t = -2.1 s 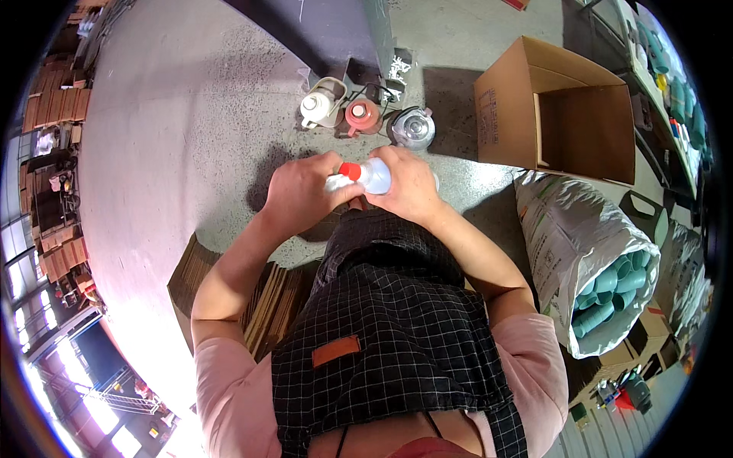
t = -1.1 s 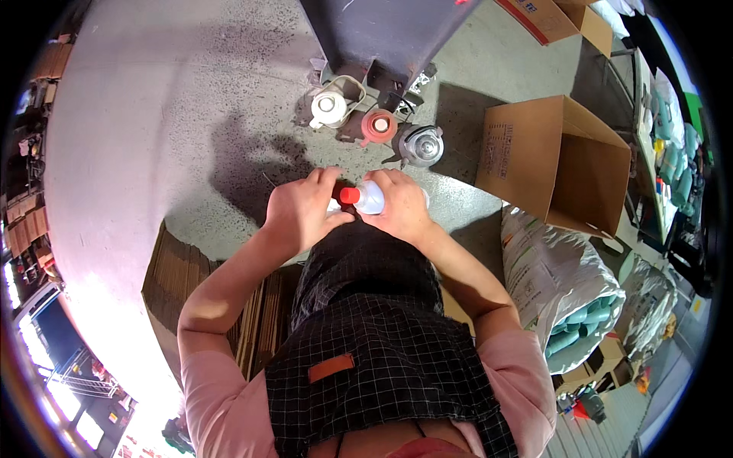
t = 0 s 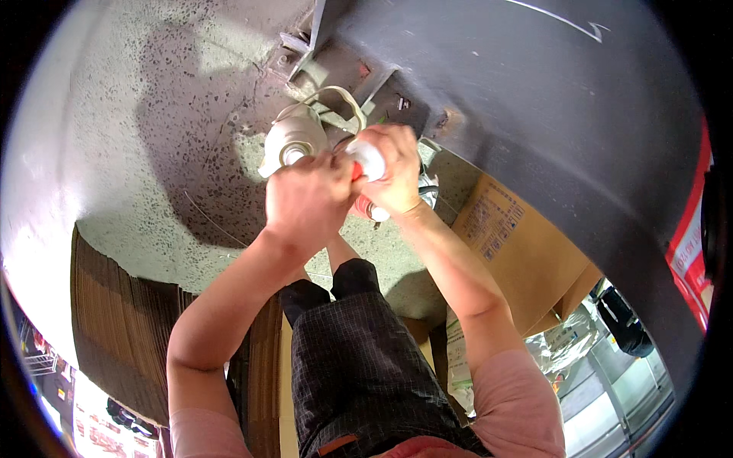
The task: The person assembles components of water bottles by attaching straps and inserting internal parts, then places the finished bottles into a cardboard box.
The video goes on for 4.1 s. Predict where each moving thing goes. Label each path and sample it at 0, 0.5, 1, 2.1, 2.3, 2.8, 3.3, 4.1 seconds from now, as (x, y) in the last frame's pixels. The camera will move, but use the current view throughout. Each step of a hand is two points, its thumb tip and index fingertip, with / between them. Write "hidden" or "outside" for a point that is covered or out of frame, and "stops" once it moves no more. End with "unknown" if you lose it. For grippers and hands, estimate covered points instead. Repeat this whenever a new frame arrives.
white squeeze bottle with red cap: (366, 160) (403, 93) (408, 151) hidden hidden hidden hidden hidden
small white wiping tissue: (326, 255) (324, 183) (336, 261) (452, 450) (441, 446) (387, 455) (386, 450) (403, 456)
neat white stack of tissues: hidden hidden hidden (409, 455) (409, 455) (409, 455) (429, 448) (520, 404)
left hand: (360, 177)/(338, 169) (314, 179)/(326, 170) (315, 243)/(345, 234) (464, 440)/(461, 438) (466, 431)/(463, 430) (420, 449)/(426, 453) (429, 442)/(433, 445) (508, 397)/(526, 388)
right hand: (350, 169)/(365, 136) (386, 99)/(411, 89) (359, 261)/(360, 251) (452, 450)/(451, 450) (441, 447)/(438, 447) (387, 453)/(386, 457) (386, 452)/(383, 454) (408, 452)/(405, 453)

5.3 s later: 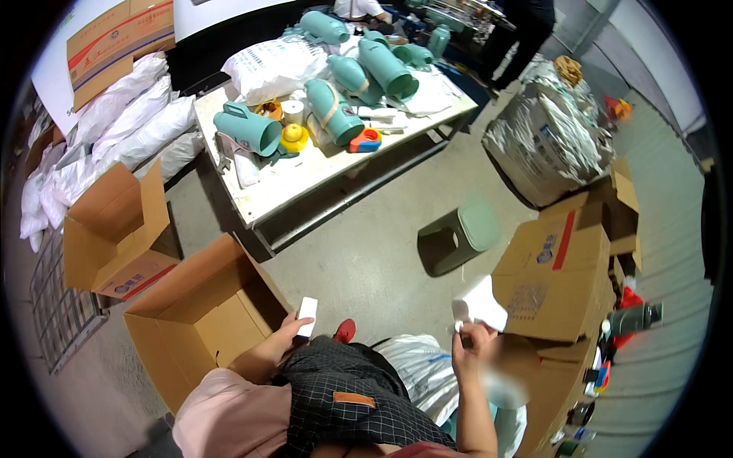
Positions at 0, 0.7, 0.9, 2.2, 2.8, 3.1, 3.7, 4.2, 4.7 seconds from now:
small white wiping tissue: (460, 327) (338, 80) (344, 72) (406, 64) stops
neat white stack of tissues: (307, 317) (286, 99) (301, 86) (310, 75) stops
loose white stack of tissues: (481, 303) (335, 88) (325, 84) stops
left hand: (315, 320)/(311, 318) (289, 102)/(273, 107) (309, 89)/(298, 89) (404, 80)/(398, 82) stops
right hand: (460, 337)/(465, 335) (341, 84)/(343, 78) (346, 76)/(347, 71) (410, 65)/(407, 62) stops

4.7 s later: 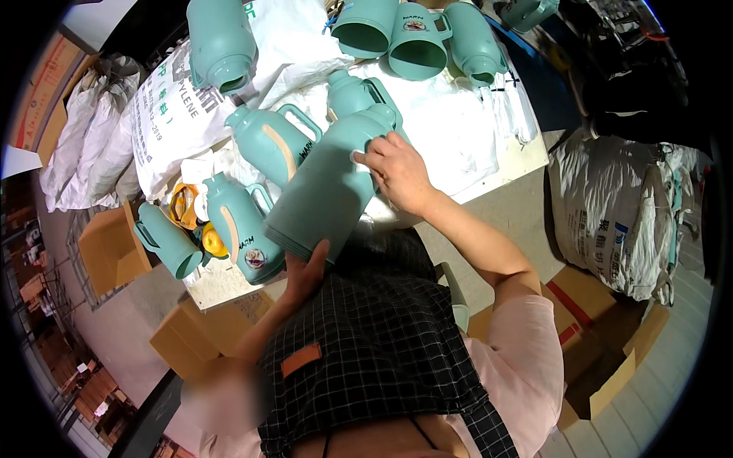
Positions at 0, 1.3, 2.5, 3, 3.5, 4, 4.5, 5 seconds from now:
small white wiping tissue: (359, 159) (371, 147) (369, 142) (367, 130) (366, 124) (398, 141) hidden hidden
teal thermos shell with faint print: (328, 185) (330, 177) (326, 178) (320, 177) (319, 174) (304, 177) (167, 237) (371, 168)
left hand: (324, 241)/(317, 223) (318, 230)/(313, 214) (323, 232)/(318, 216) (333, 235)/(329, 220) (331, 233)/(329, 221) (301, 237)/(296, 223) (225, 289)/(211, 275) (276, 242)/(276, 221)
right hand: (380, 160)/(363, 152) (383, 156)/(372, 144) (384, 152)/(367, 142) (379, 142)/(361, 135) (381, 135)/(365, 128) (397, 144)/(393, 135) (254, 152)/(251, 145) (522, 132)/(499, 108)

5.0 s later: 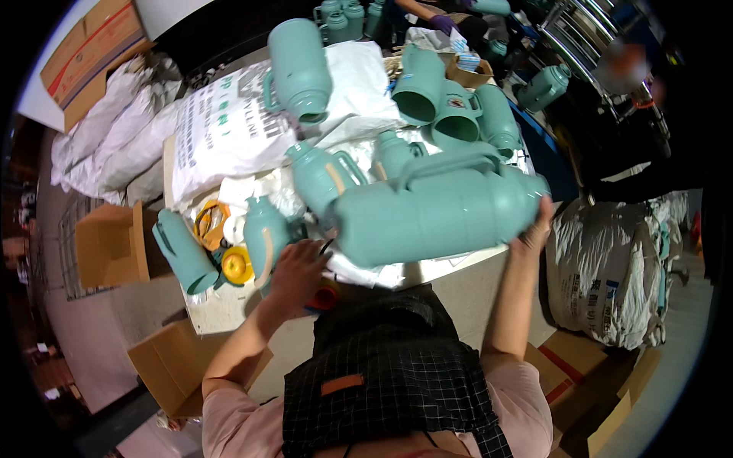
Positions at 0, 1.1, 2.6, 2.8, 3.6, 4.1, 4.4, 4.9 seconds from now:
teal thermos shell with faint print: (433, 213) (471, 194) (463, 206) (461, 208) (465, 204) (497, 218) (501, 251) (494, 263)
teal thermos shell with side grip: (419, 86) (419, 86) (392, 179) stops
large teal thermos shell: (300, 70) (311, 71) (266, 99) stops
curved beige carrying strap: hidden hidden hidden hidden (436, 88) (553, 159) (531, 124) (562, 164)
left hand: (317, 275)/(322, 254) (291, 140)/(269, 126) (385, 120)/(377, 105) (400, 127)/(396, 127) (425, 96)/(422, 94) (510, 198)/(508, 182) (509, 148)/(511, 165) (515, 183)/(512, 203)
right hand: (540, 194)/(522, 177) (486, 179)/(515, 160) (493, 183)/(516, 168) (491, 185)/(515, 171) (492, 182)/(517, 168) (528, 206)/(556, 165) (558, 253)/(579, 193) (542, 288)/(566, 218)

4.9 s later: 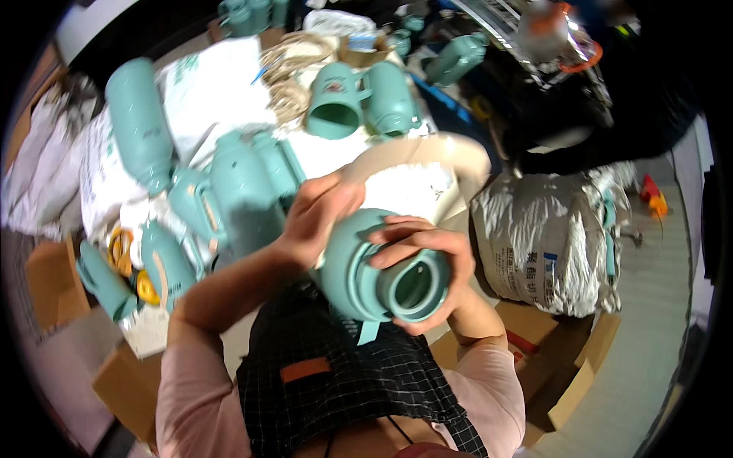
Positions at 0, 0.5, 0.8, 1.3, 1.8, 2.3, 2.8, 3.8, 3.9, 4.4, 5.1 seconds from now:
teal thermos shell with faint print: (378, 266) (286, 260) (287, 259) (206, 275) (192, 242) (191, 269) stops
teal thermos shell with WARM print: (334, 101) (334, 101) (334, 101) (334, 101) (349, 93) (317, 114) (389, 214) (387, 165) (383, 184) (356, 245) (272, 255)
curved beige carrying strap: (429, 150) (272, 123) (255, 127) (216, 236) hidden hidden hidden hidden hidden hidden (181, 302)
curved beige carrying strap: hidden hidden hidden hidden hidden hidden hidden (392, 79) (395, 90) (373, 109) (303, 107)
left hand: (353, 186)/(357, 209) (247, 223)/(218, 198) (300, 296)/(253, 253) (68, 261)/(47, 195) (163, 165)/(146, 152) (273, 130)/(304, 117) (374, 189)/(382, 200) (368, 107)/(372, 121) (370, 124)/(373, 142) (301, 154)/(312, 184) (345, 280)/(310, 226)
right hand: (397, 315)/(418, 230) (335, 180)/(327, 157) (311, 173)/(300, 165) (362, 161)/(367, 156) (355, 99)/(349, 100) (344, 236)/(344, 220) (429, 213)/(454, 138) (437, 209)/(450, 162) (434, 226)/(447, 172) (413, 281)/(428, 167) (375, 161)/(369, 135)

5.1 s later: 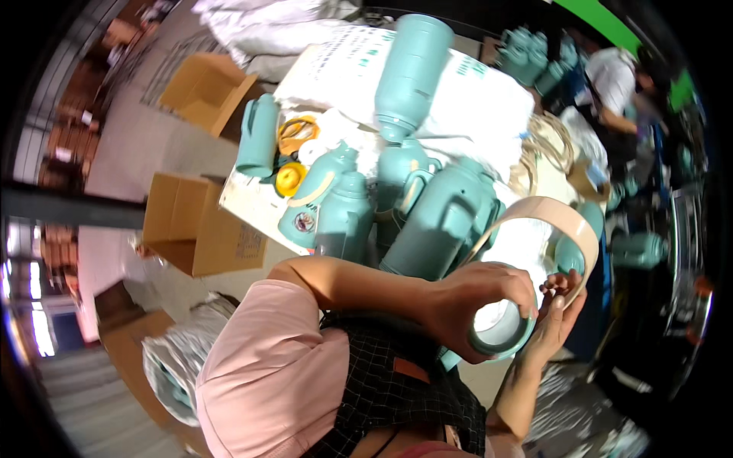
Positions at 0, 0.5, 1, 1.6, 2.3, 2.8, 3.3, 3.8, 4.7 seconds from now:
teal thermos shell with faint print: (344, 220) (344, 220) (359, 244) (342, 242) stops
teal thermos shell with WARM print: (493, 315) (524, 207) (459, 174) (453, 159) stops
curved beige carrying strap: (558, 214) (570, 187) (481, 143) (437, 116) (437, 116) (437, 116) (437, 116) hidden hidden
open cardboard box with tucked flaps: (200, 224) (200, 224) (200, 224) (176, 229) (152, 218) (177, 181) hidden hidden hidden
open cardboard box with spread flaps: (210, 94) (210, 94) (210, 94) (210, 94) (210, 94) (194, 81) (168, 49) outside outside
left hand: (494, 360)/(523, 317) (360, 244)/(337, 215) (327, 278)/(329, 289) (207, 278)/(209, 278) (183, 222)/(180, 215) (189, 154)/(184, 140) (179, 96)/(175, 86) (205, 7)/outside outside
right hand: (562, 295)/(570, 271) (549, 296)/(538, 276) (436, 222)/(442, 210) (221, 261)/(218, 252) (205, 160)/(212, 157) (209, 108)/(211, 109) (146, 12)/(147, 12) unknown

